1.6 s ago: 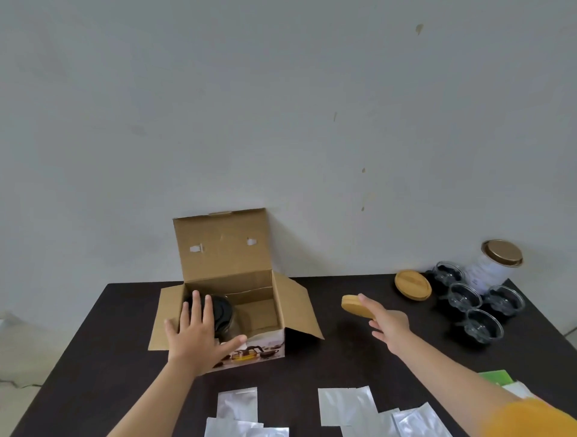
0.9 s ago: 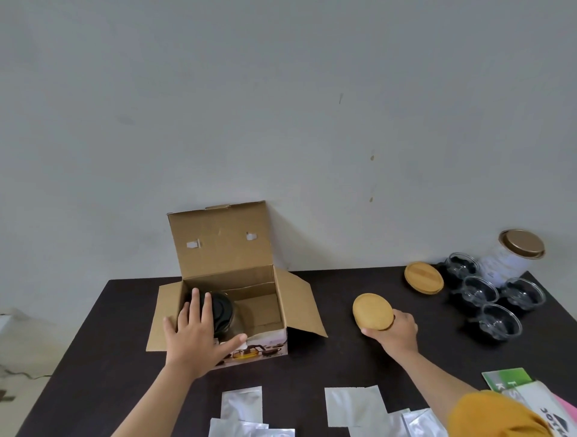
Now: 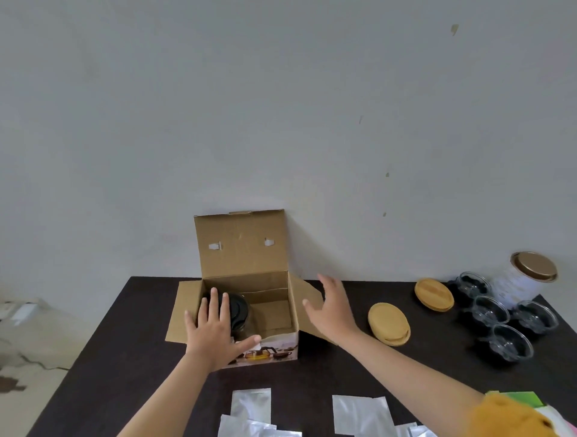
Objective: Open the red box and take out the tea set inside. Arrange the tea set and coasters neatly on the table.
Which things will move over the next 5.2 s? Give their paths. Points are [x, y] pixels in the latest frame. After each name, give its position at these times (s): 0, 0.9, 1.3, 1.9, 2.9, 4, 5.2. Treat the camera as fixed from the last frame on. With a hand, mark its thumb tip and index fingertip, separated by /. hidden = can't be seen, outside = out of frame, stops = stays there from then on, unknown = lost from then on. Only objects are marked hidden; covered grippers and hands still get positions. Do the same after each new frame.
red cardboard tea set box: [248, 320] [247, 319] [248, 320] [248, 320] [250, 317] [229, 327] [225, 326]
glass teapot with black lid: [234, 315] [223, 312] [255, 294] [346, 285] [342, 294] stops
left hand: [260, 333]/[224, 291] [248, 341]/[189, 307] [248, 343]/[189, 307] [248, 344]/[190, 308] [248, 342]/[190, 308] [216, 362]/[175, 333] [211, 361]/[176, 327]
right hand: [304, 298]/[319, 271] [217, 332]/[231, 290] [253, 308]/[271, 257] [340, 299]/[351, 261] [341, 301]/[345, 271] [270, 341]/[281, 336] [259, 271]/[275, 256]

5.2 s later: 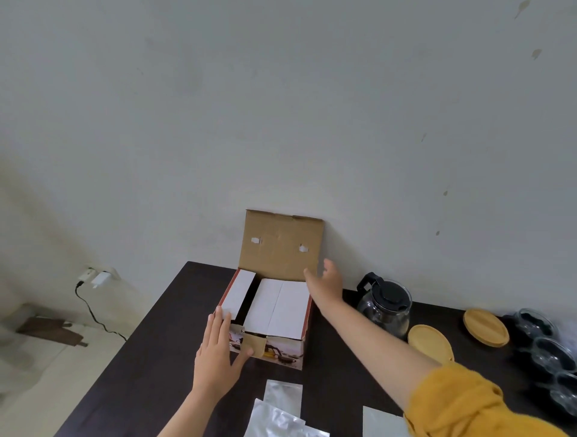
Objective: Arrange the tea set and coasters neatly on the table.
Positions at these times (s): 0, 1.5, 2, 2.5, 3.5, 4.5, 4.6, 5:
left hand: [253, 345]/[226, 309] [222, 321]/[214, 307] [218, 318]/[215, 314] [222, 319]/[216, 314] [240, 317]/[241, 298] [247, 324]/[241, 299] [247, 321]/[240, 299] [251, 326]/[239, 299]
right hand: [305, 270]/[320, 259] [291, 326]/[289, 301] [289, 327]/[289, 304] [290, 325]/[289, 303] [281, 330]/[278, 314] [259, 351]/[263, 339] [260, 342]/[263, 333] [260, 335]/[266, 321]

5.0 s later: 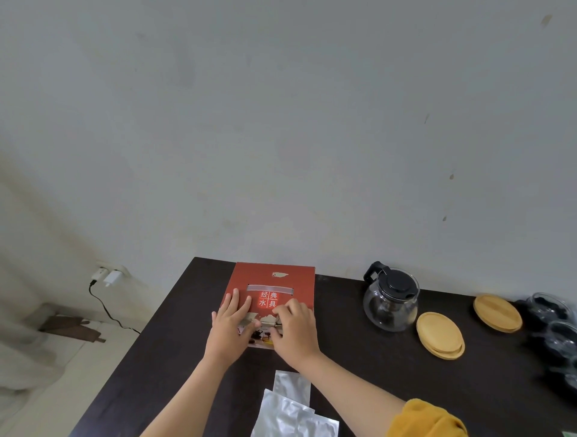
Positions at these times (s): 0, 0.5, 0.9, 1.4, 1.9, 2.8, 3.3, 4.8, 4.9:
red cardboard tea set box: [272, 304] [272, 304] [275, 301] [321, 281] stops
round wooden coaster: [440, 332] [440, 332] [440, 332] [440, 332] [440, 332] [450, 329] [455, 325] [513, 345] [513, 345]
round wooden coaster: [498, 312] [498, 312] [498, 312] [498, 312] [498, 312] [498, 312] [498, 312] [475, 300] [463, 298]
left hand: [257, 318]/[245, 292] [259, 318]/[247, 293] [266, 319]/[251, 295] [309, 296]/[300, 271] [307, 291]/[300, 266] [465, 365]/[384, 332] [462, 366]/[383, 336] stops
right hand: [267, 327]/[272, 313] [266, 323]/[292, 288] [276, 322]/[317, 291] [330, 299]/[355, 268] [339, 300]/[350, 268] [450, 344]/[450, 320] [438, 343]/[446, 304] [459, 313]/[478, 291] [446, 310]/[466, 288]

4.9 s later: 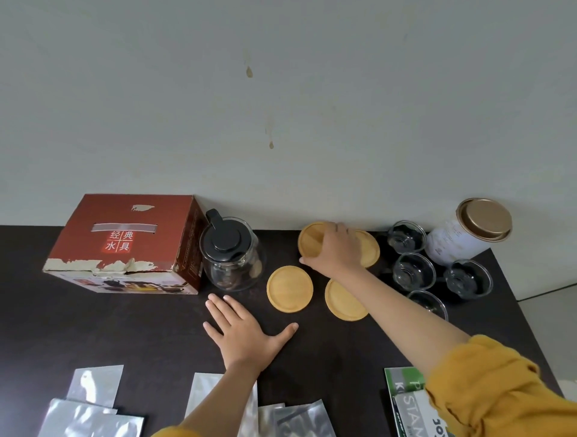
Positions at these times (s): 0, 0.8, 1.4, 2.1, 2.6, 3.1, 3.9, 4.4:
round wooden coaster: [317, 241] [295, 250] stops
glass cup with black handle: [406, 238] [406, 238] [402, 235] [303, 237] [293, 240] stops
glass cup with black handle: [414, 272] [414, 272] [414, 272] [414, 272] [414, 272] [410, 270] [365, 241] [365, 242]
right hand: [300, 256]/[327, 226] [315, 247]/[328, 229] [389, 248]/[410, 231] [292, 247]/[312, 216] [278, 250]/[303, 221] [376, 271]/[409, 242] [350, 250]/[375, 221] [352, 272]/[380, 240]

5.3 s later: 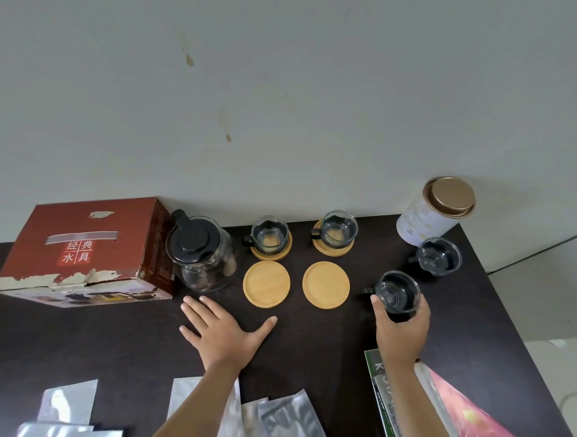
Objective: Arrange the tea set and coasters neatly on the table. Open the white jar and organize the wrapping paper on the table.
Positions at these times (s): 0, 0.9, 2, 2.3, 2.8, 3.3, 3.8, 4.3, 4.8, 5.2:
glass cup with black handle: [397, 293] [265, 277] stops
glass cup with black handle: [437, 258] [437, 258] [438, 259] [439, 258] [360, 275] [329, 278] stops
white tea jar: [428, 217] [428, 217] [428, 217] [428, 217] [428, 217] [428, 217] [428, 217] [428, 217] [428, 220] [412, 216]
gold jar lid: [450, 196] [450, 196] [450, 196] [450, 196] [450, 196] [450, 196] [450, 196] [450, 196] [452, 194] [433, 196]
left hand: [275, 315]/[203, 301] [272, 317]/[203, 302] [275, 315]/[203, 300] [275, 316]/[202, 300] [276, 315]/[202, 299] [275, 314]/[202, 299] [274, 317]/[198, 299] [307, 320]/[268, 300] [433, 250]/[387, 218] [447, 224]/[413, 195]
right hand: [375, 297]/[416, 291] [244, 293]/[278, 273] [405, 254]/[446, 270] [412, 249]/[451, 265] [332, 277]/[371, 272] [303, 277]/[349, 282] [308, 294]/[364, 286] [383, 291]/[420, 281] [459, 212]/[473, 199] [425, 198]/[456, 180]

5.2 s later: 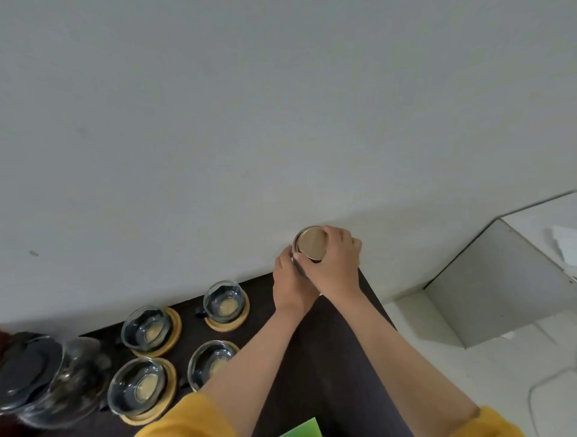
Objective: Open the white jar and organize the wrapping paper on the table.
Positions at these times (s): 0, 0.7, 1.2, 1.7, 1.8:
white tea jar: [307, 264] [279, 273] [272, 275] [270, 291] [270, 291]
gold jar lid: [312, 244] [316, 321] [289, 339] [291, 353] [291, 353]
left hand: [325, 272]/[294, 248] [298, 287]/[262, 261] [292, 291]/[254, 263] [264, 343]/[212, 312] [241, 382]/[191, 350]
right hand: [296, 253]/[322, 228] [302, 339]/[323, 302] [273, 354]/[299, 315] [268, 398]/[295, 355] [252, 436]/[279, 386]

